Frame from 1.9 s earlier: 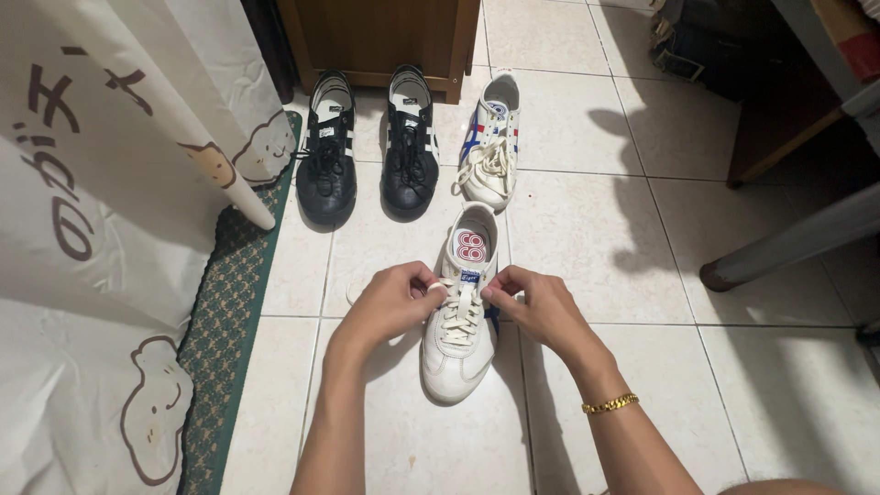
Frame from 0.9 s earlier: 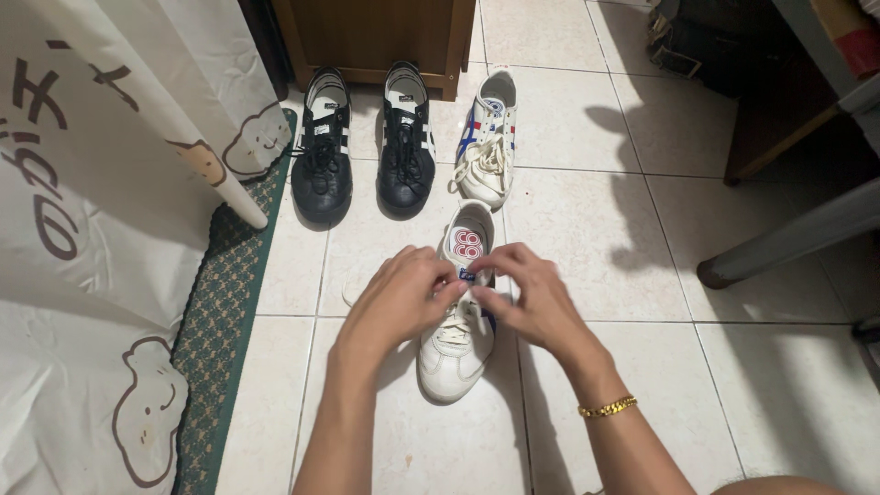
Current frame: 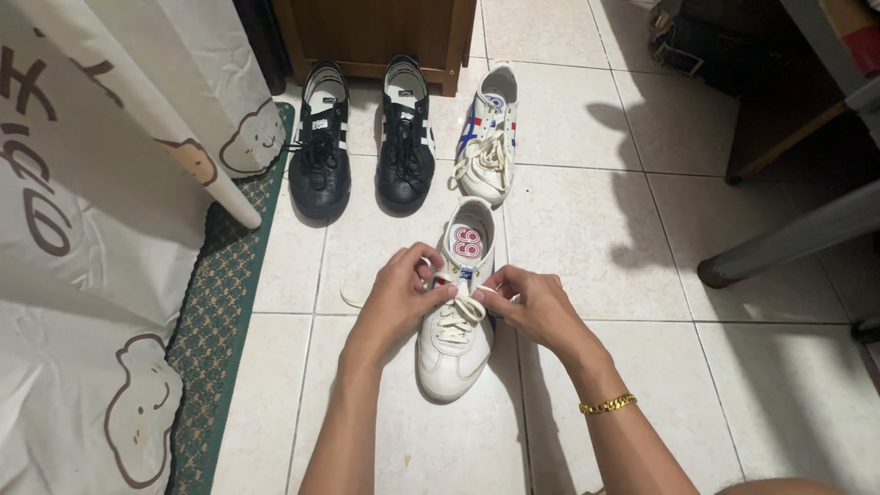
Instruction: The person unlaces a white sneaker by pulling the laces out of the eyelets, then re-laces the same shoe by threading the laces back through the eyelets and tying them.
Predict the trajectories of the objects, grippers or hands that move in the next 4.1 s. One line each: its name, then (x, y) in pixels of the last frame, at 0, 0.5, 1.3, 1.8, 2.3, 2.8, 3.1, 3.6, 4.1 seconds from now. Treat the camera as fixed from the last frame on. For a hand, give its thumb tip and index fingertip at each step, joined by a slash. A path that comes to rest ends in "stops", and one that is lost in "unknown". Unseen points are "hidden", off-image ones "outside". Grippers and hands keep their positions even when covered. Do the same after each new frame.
left hand: (456, 293)/(442, 271) (455, 290)/(435, 269) (448, 286)/(433, 280) (430, 283)/(426, 274) (456, 264)/(458, 254) (462, 264)/(463, 263) (455, 271)/(468, 258) (451, 272)/(459, 262) (463, 259)/(464, 258)
right hand: (478, 296)/(492, 298) (508, 288)/(508, 290) (574, 276)/(572, 280) (581, 277)/(578, 283) (487, 288)/(492, 288) (507, 285)/(509, 289) (489, 282)/(487, 250) (475, 287)/(477, 258) (517, 275)/(515, 291)

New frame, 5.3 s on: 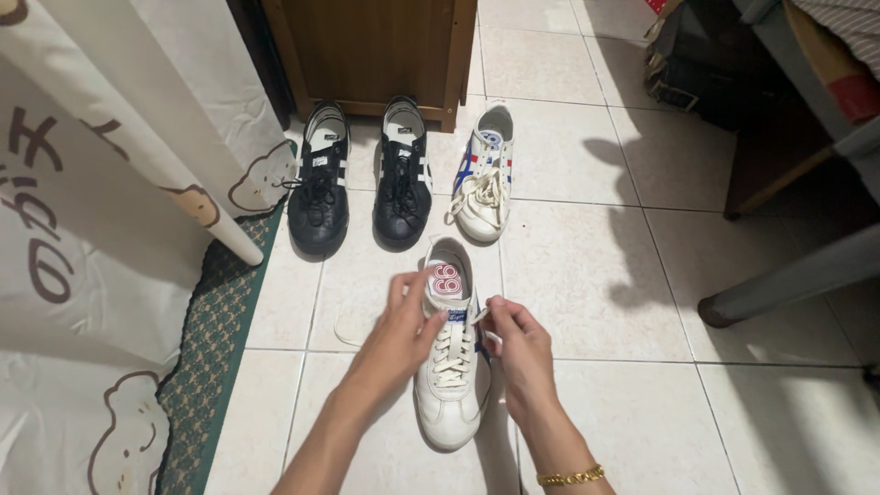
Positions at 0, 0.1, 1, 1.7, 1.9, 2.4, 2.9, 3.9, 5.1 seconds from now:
white shoelace: (454, 346) (454, 349) (469, 353) (485, 342) (485, 330) (471, 322) (471, 336) (460, 352) (456, 352)
left hand: (442, 314)/(435, 279) (426, 312)/(419, 286) (462, 322)/(448, 300) (473, 344)/(481, 330) (481, 319)/(484, 308) (480, 246)/(481, 251) (456, 296)/(441, 286) (453, 328)/(439, 324) (445, 327)/(438, 322)
right hand: (497, 302)/(485, 309) (503, 301)/(489, 308) (599, 253)/(568, 248) (493, 318)/(492, 342) (498, 317)/(489, 301) (505, 291)/(483, 296) (561, 266)/(542, 262) (465, 313)/(467, 316) (459, 325)/(463, 321)

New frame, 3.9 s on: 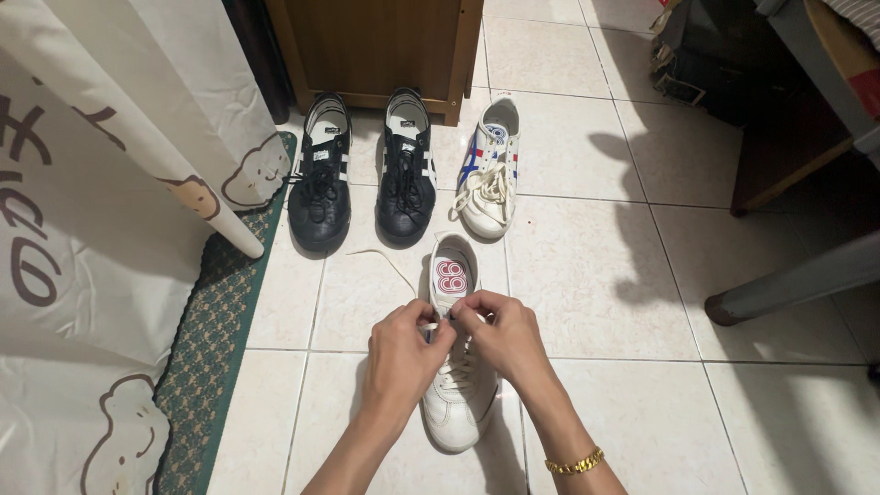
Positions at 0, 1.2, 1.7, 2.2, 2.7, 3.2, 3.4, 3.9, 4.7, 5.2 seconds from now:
white shoelace: (455, 348) (451, 349) (452, 349) (451, 348) (432, 336) (439, 340) (441, 345) (442, 349) (433, 343) (434, 343)
left hand: (447, 323)/(432, 320) (439, 322)/(431, 316) (441, 325)/(432, 319) (418, 307)/(412, 309) (250, 250)/(242, 256) (428, 317)/(430, 289) (441, 329)/(441, 305) (425, 328)/(442, 318) (420, 301)/(408, 319) (411, 309)/(420, 338)
right hand: (459, 306)/(462, 309) (454, 321)/(458, 316) (452, 329)/(456, 322) (450, 315)/(461, 319) (454, 312)/(451, 329) (475, 301)/(452, 295) (466, 308)/(447, 282) (459, 316)/(455, 301) (446, 333)/(449, 326) (446, 335)/(453, 326)

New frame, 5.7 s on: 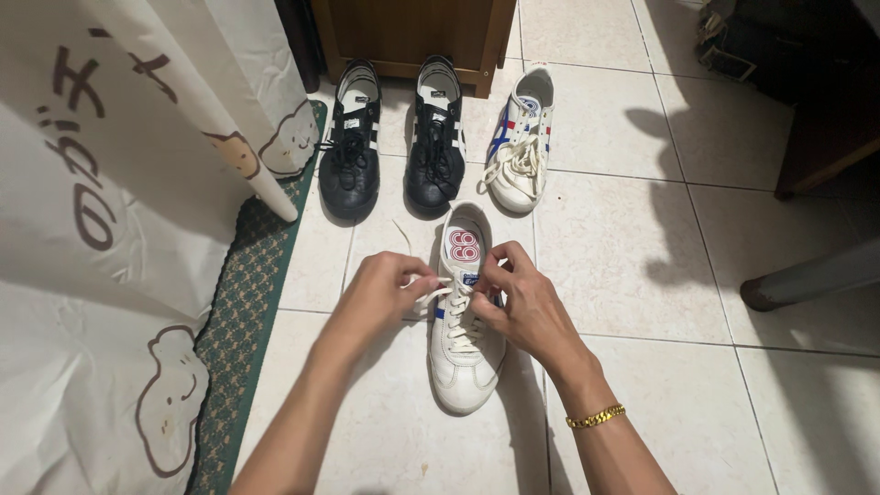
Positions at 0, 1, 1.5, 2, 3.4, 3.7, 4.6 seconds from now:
white sneaker with blue and red stripes: (465, 309) (468, 310) (467, 313) (475, 311) (466, 322) (476, 325) (476, 325)
white shoelace: (458, 311) (461, 314) (463, 315) (469, 314) (464, 334) (474, 317) (473, 358)
left hand: (430, 284)/(429, 287) (449, 293)/(442, 300) (436, 288)/(428, 287) (452, 284)/(437, 267) (527, 236)/(506, 259) (500, 203)/(527, 225) (577, 290)/(573, 279)
right hand: (473, 299)/(482, 291) (469, 298)/(477, 290) (480, 292)/(465, 259) (480, 280)/(484, 274) (481, 291)/(485, 256) (550, 264)/(541, 256) (586, 269)/(568, 280)

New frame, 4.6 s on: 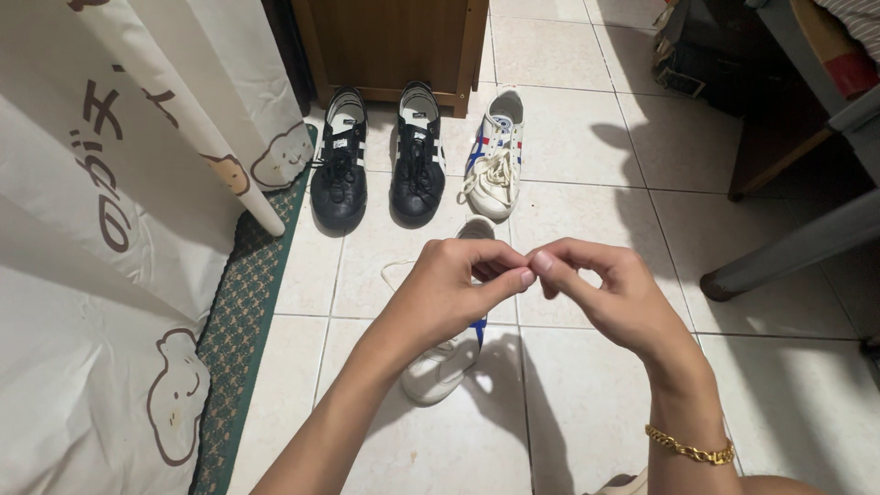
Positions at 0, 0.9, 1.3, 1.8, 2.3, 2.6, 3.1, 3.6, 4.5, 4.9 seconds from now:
white shoelace: (447, 344) (443, 330) (447, 325) (441, 321) (445, 313) (446, 315) (448, 319) (448, 320) (449, 314) (456, 309)
left hand: (533, 277)/(531, 270) (514, 274)/(510, 278) (509, 273)/(504, 281) (478, 269)/(481, 278) (459, 279)/(456, 278) (460, 289)/(458, 284) (460, 282)/(457, 282) (461, 282)/(460, 283) (452, 264)/(460, 256) (444, 296)/(440, 288)
right hand: (543, 261)/(531, 273) (546, 272)/(553, 279) (523, 280)/(524, 286) (494, 270)/(495, 275) (474, 277)/(489, 281) (478, 279)/(488, 284) (481, 283)/(488, 286) (488, 290)/(485, 291) (610, 283)/(615, 285) (602, 296)/(609, 301)

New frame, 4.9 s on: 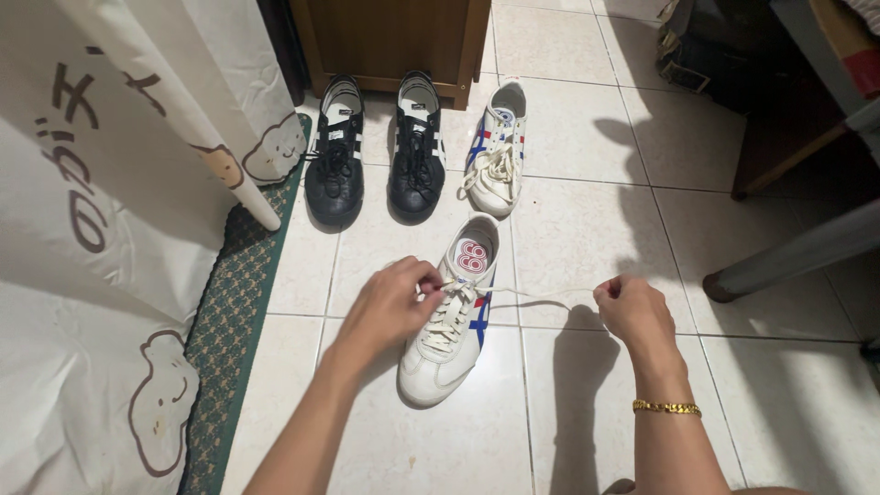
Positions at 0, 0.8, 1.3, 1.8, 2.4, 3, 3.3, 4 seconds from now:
white sneaker with blue and red stripes: (451, 312) (448, 311) (448, 309) (448, 315) (446, 310) (447, 312) (443, 313) (440, 333)
white shoelace: (452, 309) (453, 311) (450, 305) (455, 304) (451, 309) (452, 305) (438, 324) (438, 324)
left hand: (440, 295)/(435, 287) (447, 291)/(438, 290) (448, 293)/(442, 289) (452, 299)/(451, 294) (441, 294)/(431, 288) (439, 291)/(433, 270) (438, 271)/(442, 265) (443, 282)/(443, 279)
right hand: (598, 293)/(605, 297) (469, 296)/(476, 295) (482, 295)/(488, 288) (485, 307)/(483, 300) (470, 290)/(464, 306) (477, 295)/(480, 296) (477, 273)/(475, 256) (456, 295)/(460, 288)

